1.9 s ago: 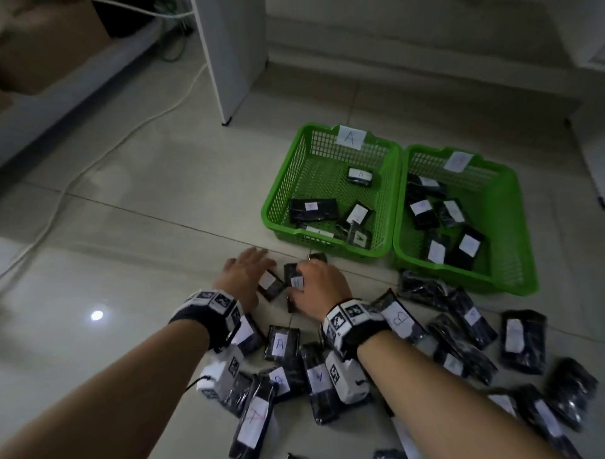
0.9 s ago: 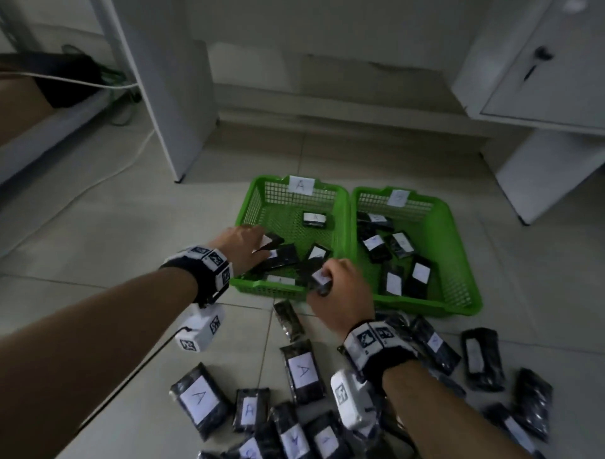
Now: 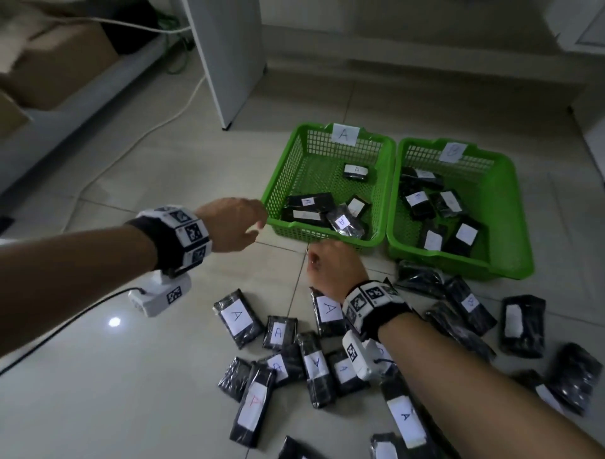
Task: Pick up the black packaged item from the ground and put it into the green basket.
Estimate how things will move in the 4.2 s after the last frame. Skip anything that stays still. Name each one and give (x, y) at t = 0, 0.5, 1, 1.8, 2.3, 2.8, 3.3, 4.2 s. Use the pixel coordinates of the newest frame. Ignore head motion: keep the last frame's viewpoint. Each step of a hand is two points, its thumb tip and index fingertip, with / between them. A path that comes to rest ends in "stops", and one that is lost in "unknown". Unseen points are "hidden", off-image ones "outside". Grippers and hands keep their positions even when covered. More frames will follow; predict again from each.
wide black packet labeled A: (238, 317) (245, 318) (288, 200) (298, 210) (303, 214) stops
small black packet labeled A: (279, 332) (278, 330) (312, 255) (342, 219) (344, 222) (344, 222) hidden hidden
narrow olive-black packet labeled A: (319, 259) (319, 259) (319, 259) (319, 259) (324, 275) (321, 244) (301, 189) (308, 202)
wide black packet labeled A: (328, 309) (328, 309) (328, 309) (328, 309) (332, 300) (380, 255) (352, 213) (348, 218)
long shiny black packet: (460, 330) (460, 330) (460, 330) (460, 330) (460, 330) hidden hidden (444, 314)
left hand: (254, 233)/(262, 226) (236, 326)/(250, 290) (282, 214)/(283, 181) (317, 213)/(309, 206) (302, 271)/(327, 261) (309, 242)/(324, 233) (300, 201)/(302, 180) (385, 298)/(396, 290)
right hand: (309, 262)/(311, 264) (278, 327)/(286, 309) (311, 256)/(310, 243) (344, 227)/(347, 229) (321, 312)/(343, 292) (369, 271)/(385, 244) (339, 226)/(356, 218) (451, 322)/(445, 314)

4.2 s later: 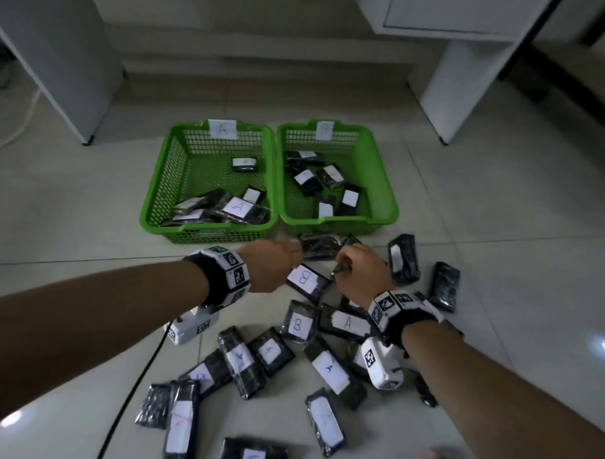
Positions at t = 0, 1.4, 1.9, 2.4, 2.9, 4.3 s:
wide black packet labeled B: (306, 280) (293, 198) (312, 187) (321, 211) (320, 211) hidden
long shiny black packet: (340, 269) (360, 242) (365, 183) (350, 190) (347, 206) (347, 206)
black packet with small B label: (361, 252) (361, 252) (361, 252) (361, 252) (376, 258) (316, 212)
thick black packet with white label: (403, 258) (403, 258) (402, 259) (402, 259) (402, 260) (371, 186)
left hand: (287, 271)/(296, 261) (291, 219)/(282, 187) (319, 199)/(302, 188) (314, 201)/(299, 211) (373, 248)/(369, 244) (321, 209)/(311, 204)
right hand: (346, 273)/(340, 268) (352, 221)/(356, 224) (355, 188)/(370, 186) (335, 199)/(346, 205) (412, 237)/(420, 229) (364, 195)/(379, 191)

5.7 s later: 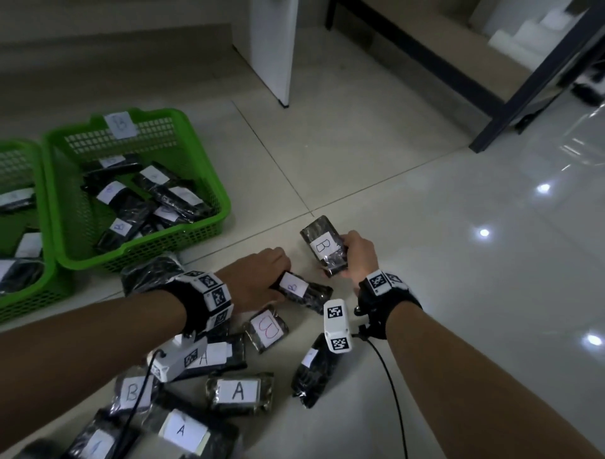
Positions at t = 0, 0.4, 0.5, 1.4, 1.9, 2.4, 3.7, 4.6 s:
long black packet labeled B: (301, 289) (214, 226) (170, 197) (100, 206) hidden hidden hidden hidden
shiny black packet labeled B: (324, 245) (284, 225) (269, 226) (144, 194) (149, 194) stops
squarish black packet labeled B: (134, 391) (134, 391) (134, 391) (134, 391) (134, 391) (138, 376) outside (110, 227)
small black packet labeled A: (210, 321) (210, 321) (210, 321) (210, 321) (210, 321) (209, 319) (5, 231) (32, 238)
left hand: (283, 295)/(286, 272) (192, 237)/(186, 213) (156, 214)/(144, 193) (103, 210)/(90, 215) (157, 339)/(157, 329) (134, 403)/(150, 344) outside (121, 237)/(108, 217)
right hand: (332, 239)/(331, 246) (301, 228)/(284, 222) (284, 223)/(266, 221) (129, 212)/(149, 195) (225, 296)/(216, 281) (202, 335)/(201, 300) outside (163, 212)/(163, 186)

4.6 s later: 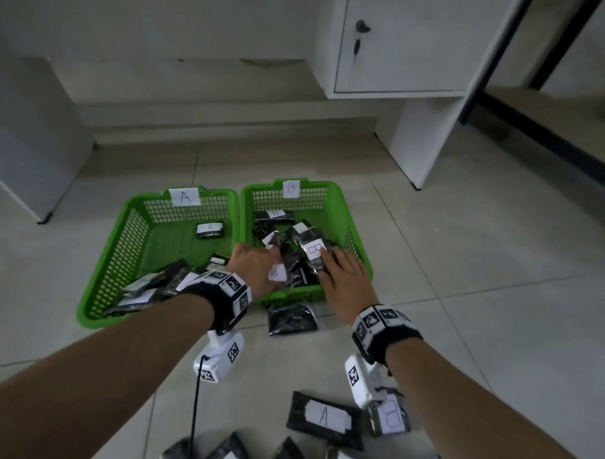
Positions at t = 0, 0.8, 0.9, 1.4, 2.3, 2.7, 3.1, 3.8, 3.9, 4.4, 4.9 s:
long flat black packet labeled A: (325, 418) (325, 418) (325, 418) (315, 396) (193, 256) (203, 259) (193, 270) (193, 270) (193, 270) (193, 270) hidden
glossy black packet labeled B: (292, 318) (292, 324) (302, 324) (347, 334) (283, 254) (269, 248) (274, 250) stops
flat black packet with blue letter: outside outside outside outside outside outside outside outside outside outside (108, 284)
long shiny black packet labeled A: outside outside outside outside outside outside outside (189, 437) (194, 412) (195, 339) (193, 272)
left hand: (284, 282)/(277, 263) (271, 387)/(275, 377) (286, 410)/(292, 386) (283, 407)/(291, 379) (166, 263)/(169, 251) (192, 268)/(186, 268) (163, 328)/(160, 317) outside outside (135, 444)/(139, 429) (112, 295)/(110, 275)
right hand: (322, 271)/(324, 248) (309, 331)/(303, 320) (321, 323)/(317, 321) (373, 325)/(360, 326) (280, 276)/(296, 249) (263, 261)/(277, 255) (225, 354)/(218, 334) outside/(195, 422) outside/(193, 400) (197, 358)/(203, 322) (190, 286)/(196, 274)

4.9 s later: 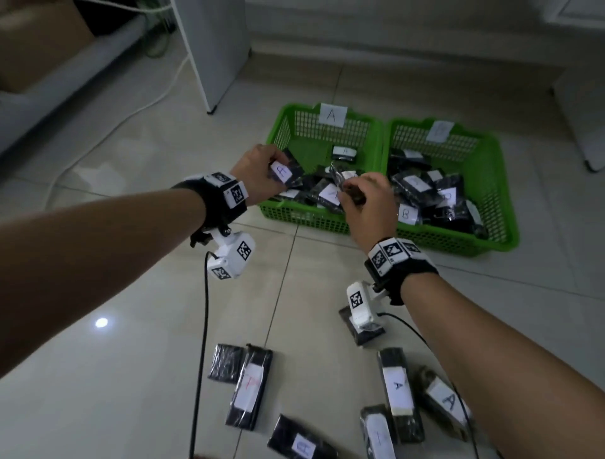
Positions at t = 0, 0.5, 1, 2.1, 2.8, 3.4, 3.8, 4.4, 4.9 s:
flat black packet with blue letter: (285, 170) (296, 186) (294, 189) (294, 189) hidden hidden hidden hidden hidden
small shiny black packet: (227, 363) (227, 363) (227, 363) (269, 278) (311, 181) (301, 180) hidden hidden hidden
long black packet with red A: (249, 387) (249, 387) (249, 387) (318, 287) (368, 196) (326, 178) (333, 193) (333, 193) hidden
small square black packet labeled A: (362, 326) (362, 326) (362, 326) (362, 326) (362, 326) (362, 326) (362, 326) (384, 320) (342, 183)
long olive-black packet labeled A: (400, 393) (400, 393) (400, 393) (400, 393) (400, 393) (400, 393) (400, 393) (395, 372) (399, 243)
left hand: (284, 181)/(283, 164) (288, 189)/(291, 180) (251, 255)/(257, 246) (263, 296)/(263, 274) (311, 192)/(303, 174) (300, 190)/(295, 181) (363, 285)/(371, 279) (361, 323)/(376, 300) (334, 193)/(328, 168)
right hand: (344, 194)/(349, 186) (335, 200)/(340, 176) (352, 217)/(354, 190) (334, 302)/(334, 278) (370, 211)/(385, 197) (332, 190)/(341, 169) (402, 268)/(399, 257) (383, 365)/(411, 352) (390, 256)/(409, 248)

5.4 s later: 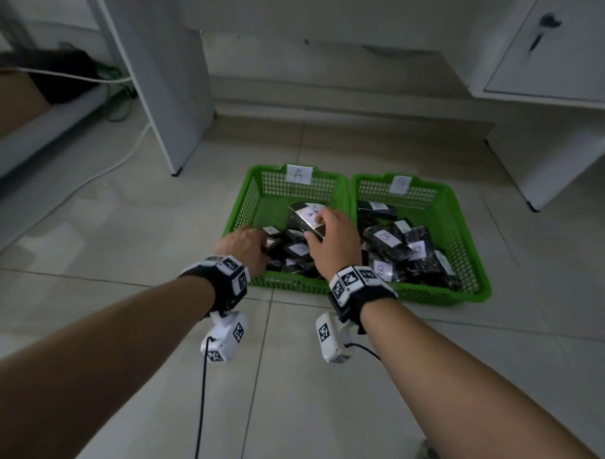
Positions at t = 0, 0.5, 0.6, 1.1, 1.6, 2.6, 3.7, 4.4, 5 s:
long olive-black packet labeled A: (309, 217) (298, 229) stops
small dark packet with red B: (489, 431) (489, 431) (489, 431) (489, 431) (498, 443) (351, 273) (398, 233) hidden hidden
bulky black packet with small label: outside outside outside outside outside (431, 317) (460, 237) (478, 269) (478, 269)
olive-black packet with bold A: outside outside outside outside outside outside outside outside (459, 448)
left hand: (268, 252)/(263, 244) (280, 256)/(273, 249) (300, 265)/(297, 259) (450, 456)/(449, 415) outside/(499, 424) (350, 300)/(349, 255) (406, 239)/(401, 221) (406, 453)/(399, 432) outside
right hand: (308, 233)/(316, 223) (311, 250)/(318, 231) (334, 269)/(339, 253) outside/(535, 443) outside (417, 345)/(434, 311) (451, 253)/(456, 240) outside/(450, 434) outside/(458, 443)

